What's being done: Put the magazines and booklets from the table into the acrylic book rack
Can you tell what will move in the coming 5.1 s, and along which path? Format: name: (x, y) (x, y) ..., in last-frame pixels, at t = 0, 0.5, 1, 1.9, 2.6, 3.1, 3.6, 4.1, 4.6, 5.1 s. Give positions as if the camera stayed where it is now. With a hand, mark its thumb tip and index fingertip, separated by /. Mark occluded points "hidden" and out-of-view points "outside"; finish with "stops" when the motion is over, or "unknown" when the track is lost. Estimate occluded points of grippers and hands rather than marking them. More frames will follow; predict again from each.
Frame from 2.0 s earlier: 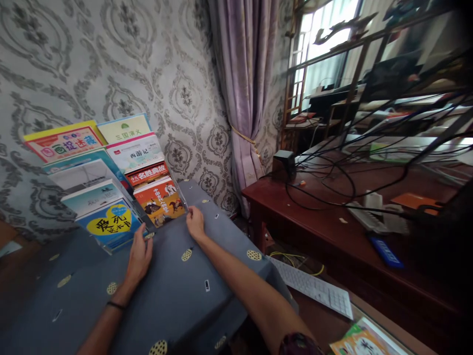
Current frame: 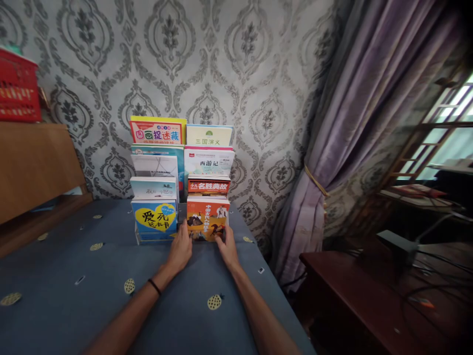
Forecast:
left hand: (188, 238)/(187, 218) (191, 240)/(187, 218) (195, 233)/(188, 213) (198, 223)/(189, 204) (196, 222)/(193, 204) (197, 223)/(192, 204) (196, 225)/(190, 206) (198, 225)/(189, 205) (178, 264)/(185, 237) (148, 275)/(159, 257)
right hand: (216, 235)/(220, 221) (216, 235)/(221, 220) (217, 231)/(221, 218) (219, 219)/(219, 211) (219, 219)/(218, 213) (219, 220)/(219, 212) (220, 221)/(219, 213) (222, 221)/(221, 210) (229, 228)/(233, 219) (208, 258)/(210, 246)

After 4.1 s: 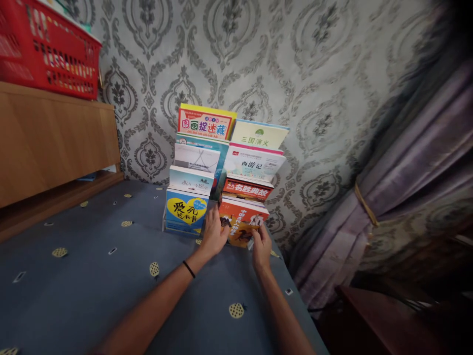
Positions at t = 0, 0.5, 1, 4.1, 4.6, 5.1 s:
left hand: (227, 227)/(219, 204) (203, 262)/(213, 236) (170, 264)/(183, 249) (164, 196)/(168, 178) (168, 203)/(175, 183) (171, 203)/(172, 182)
right hand: (253, 229)/(252, 217) (257, 237)/(262, 228) (232, 264)/(235, 251) (200, 196)/(211, 191) unknown

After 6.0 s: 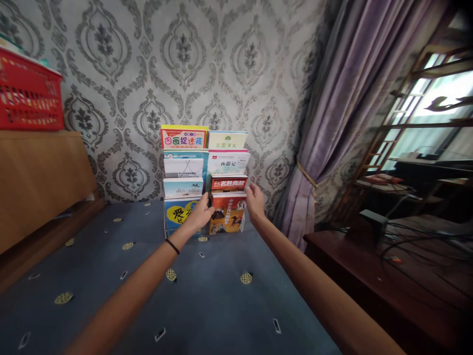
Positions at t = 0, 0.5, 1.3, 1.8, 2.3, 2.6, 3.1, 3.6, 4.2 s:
left hand: (214, 207)/(209, 191) (222, 197)/(216, 183) (220, 222)/(222, 198) (182, 278)/(199, 262) (175, 299)/(191, 275) (170, 315)/(178, 293) (114, 325)/(130, 301) unknown
right hand: (247, 187)/(246, 183) (245, 183)/(239, 186) (253, 166)/(250, 164) (195, 281)/(186, 269) (195, 291)/(178, 277) (189, 301)/(176, 294) (202, 270)/(195, 266) (210, 260)/(204, 258) (200, 238)/(201, 225)

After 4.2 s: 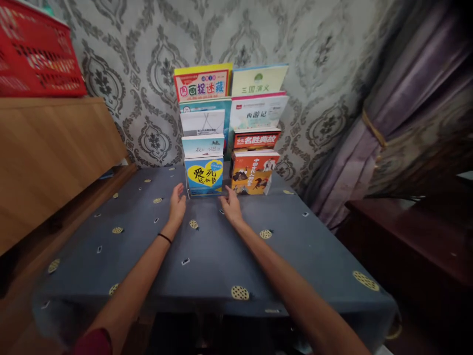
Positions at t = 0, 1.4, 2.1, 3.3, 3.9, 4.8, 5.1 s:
left hand: (184, 198)/(184, 185) (193, 182)/(186, 165) (198, 167)/(202, 155) (208, 161)/(208, 150) (214, 140)/(213, 131) (215, 141)/(216, 133) (216, 142)/(218, 133)
right hand: (221, 198)/(222, 186) (214, 183)/(223, 172) (214, 177)/(223, 162) (247, 168)/(246, 152) (236, 198)/(228, 183) (229, 214)/(222, 208) (240, 200)/(233, 191)

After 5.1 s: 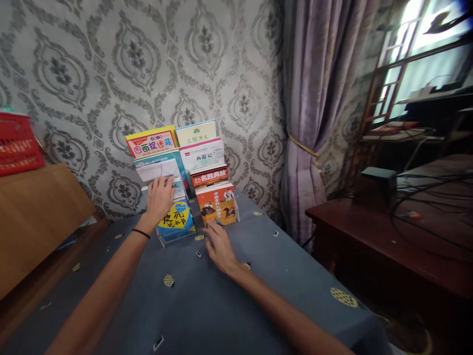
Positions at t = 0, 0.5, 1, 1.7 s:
left hand: (174, 188)/(175, 179) (179, 172)/(184, 161) (163, 163)/(168, 149) (163, 163)/(167, 149)
right hand: (209, 239)/(201, 230) (221, 189)/(213, 181) (220, 206)/(211, 198) (225, 255)/(213, 247)

